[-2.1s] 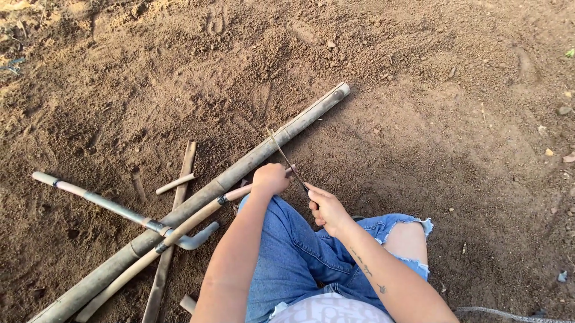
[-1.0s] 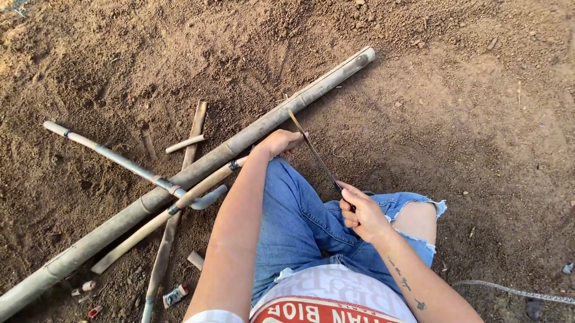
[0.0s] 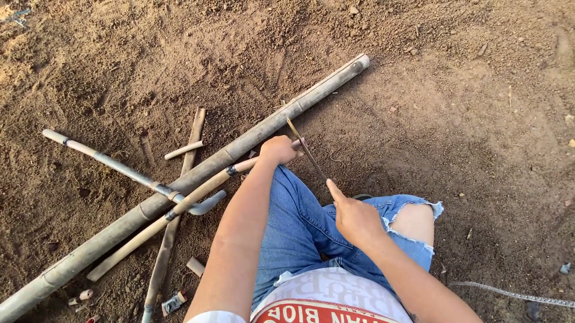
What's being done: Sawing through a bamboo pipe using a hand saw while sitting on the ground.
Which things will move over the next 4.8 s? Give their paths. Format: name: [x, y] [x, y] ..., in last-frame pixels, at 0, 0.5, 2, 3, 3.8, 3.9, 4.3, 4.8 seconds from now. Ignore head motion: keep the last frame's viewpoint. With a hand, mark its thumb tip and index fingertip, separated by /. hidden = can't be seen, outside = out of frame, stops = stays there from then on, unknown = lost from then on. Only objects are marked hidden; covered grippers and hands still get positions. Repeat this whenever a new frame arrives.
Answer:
hand saw with black handle: [315, 164] [314, 165] [310, 158] [305, 149] [314, 166] [312, 163] [312, 160] [306, 152]
right hand: [341, 202]/[332, 180] [339, 202]/[327, 180] [330, 186]/[320, 165] [327, 179]/[320, 160] [338, 203]/[329, 181] [333, 195]/[325, 176] [333, 193]/[326, 173] [327, 183]/[319, 164]

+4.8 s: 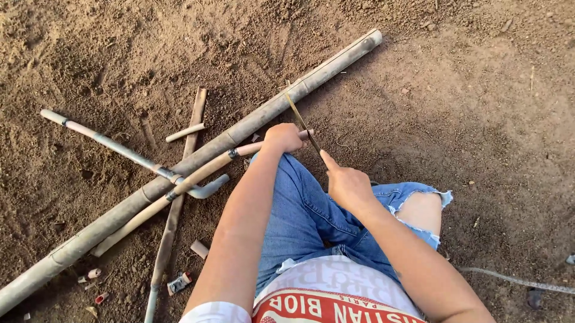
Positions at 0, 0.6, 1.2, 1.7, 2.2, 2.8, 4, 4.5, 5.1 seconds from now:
hand saw with black handle: [313, 139] [313, 143] [315, 147] [312, 138] [313, 139] [309, 133] [317, 149] [316, 147] [322, 158]
right hand: [334, 171]/[327, 151] [334, 174]/[327, 154] [336, 179]/[328, 158] [330, 168]/[323, 148] [331, 166]/[324, 146] [327, 162]/[318, 140] [337, 183]/[329, 161] [331, 173]/[325, 152] [337, 202]/[334, 171]

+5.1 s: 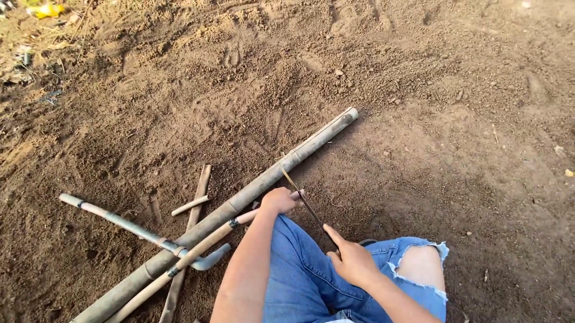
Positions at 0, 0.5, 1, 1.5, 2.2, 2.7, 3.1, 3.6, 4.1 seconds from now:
hand saw with black handle: [314, 214] [316, 212] [319, 205] [318, 206] [348, 181] [328, 187] [320, 196] stops
thin beige pipe with black bands: [204, 246] [205, 245] [206, 244] [210, 243] [216, 235] [201, 232] [205, 244] [215, 278] [215, 255]
left hand: [301, 205]/[288, 207] [301, 201]/[293, 202] [297, 187]/[294, 195] [294, 187]/[298, 195] [291, 190]/[294, 197] [284, 184]/[282, 176] [296, 187]/[287, 181] [298, 210]/[290, 201] [297, 185]/[286, 186]
right hand: [332, 255]/[327, 225] [337, 242]/[330, 229] [343, 234]/[339, 226] [339, 240]/[336, 228] [373, 241]/[364, 220] [363, 254]/[355, 229] [357, 263]/[353, 243] [357, 259]/[353, 240] [357, 257]/[351, 243]

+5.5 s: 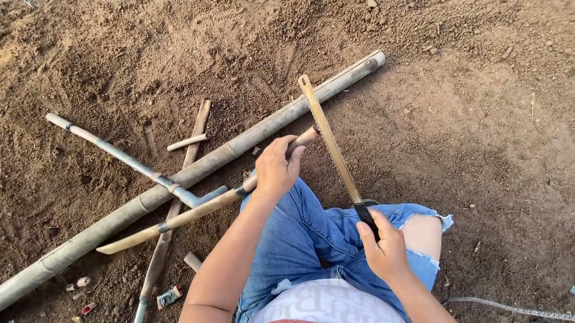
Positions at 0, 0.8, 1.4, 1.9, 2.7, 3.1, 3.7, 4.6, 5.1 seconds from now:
hand saw with black handle: [338, 160] [329, 167] [336, 171] [335, 176] [331, 169] [323, 162] [327, 163] [324, 153] [327, 157]
thin beige pipe with black bands: [217, 204] [215, 205] [209, 190] [204, 184] stops
left hand: [300, 149]/[295, 139] [309, 177]/[304, 171] [313, 154]/[302, 153] [311, 148]/[298, 147] [307, 149]/[300, 150] [304, 147]/[298, 147] [302, 146]/[298, 145] [310, 149]/[304, 149] [308, 147]/[303, 146]
right hand: [360, 227]/[361, 212] [361, 223]/[359, 201] [359, 230]/[356, 198] [360, 232]/[352, 198] [360, 215]/[345, 185] [347, 201]/[335, 173] [352, 207]/[339, 179] [345, 188]/[334, 163] [347, 187]/[336, 163]

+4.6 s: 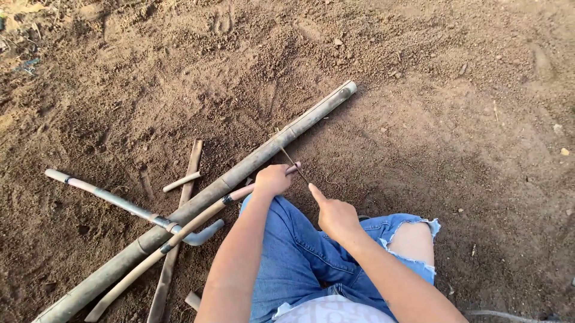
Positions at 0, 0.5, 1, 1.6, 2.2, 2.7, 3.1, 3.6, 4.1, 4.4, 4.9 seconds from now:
hand saw with black handle: [304, 178] [307, 180] [307, 181] [306, 184] [305, 184] [303, 179] [310, 192] [322, 194] [324, 187] [313, 189] [313, 190]
right hand: [327, 207]/[314, 185] [329, 206]/[317, 185] [332, 209]/[319, 187] [335, 216]/[323, 192] [329, 212]/[315, 188] [326, 205]/[312, 183] [336, 224]/[323, 201] [350, 224]/[339, 203] [348, 227]/[340, 205] [338, 223]/[328, 202] [335, 223]/[325, 201]

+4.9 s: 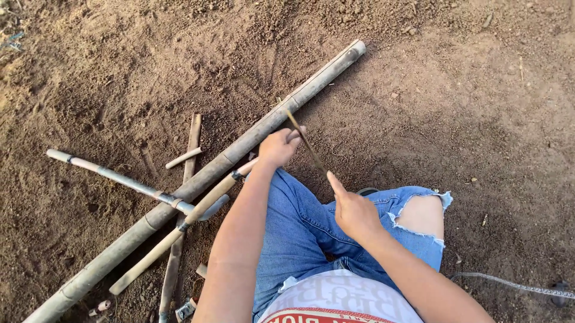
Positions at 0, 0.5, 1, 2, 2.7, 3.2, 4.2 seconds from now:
hand saw with black handle: [319, 161] [322, 156] [321, 160] [310, 164] [308, 155] [312, 158] [317, 163]
thin beige pipe with black bands: [209, 199] [213, 201] [213, 202] [196, 197] [201, 197] stops
right hand: [341, 196]/[331, 173] [350, 193]/[340, 171] [348, 197]/[339, 173] [337, 198]/[326, 176] [329, 178]/[317, 157] [337, 186]/[326, 166] [343, 195]/[332, 172]

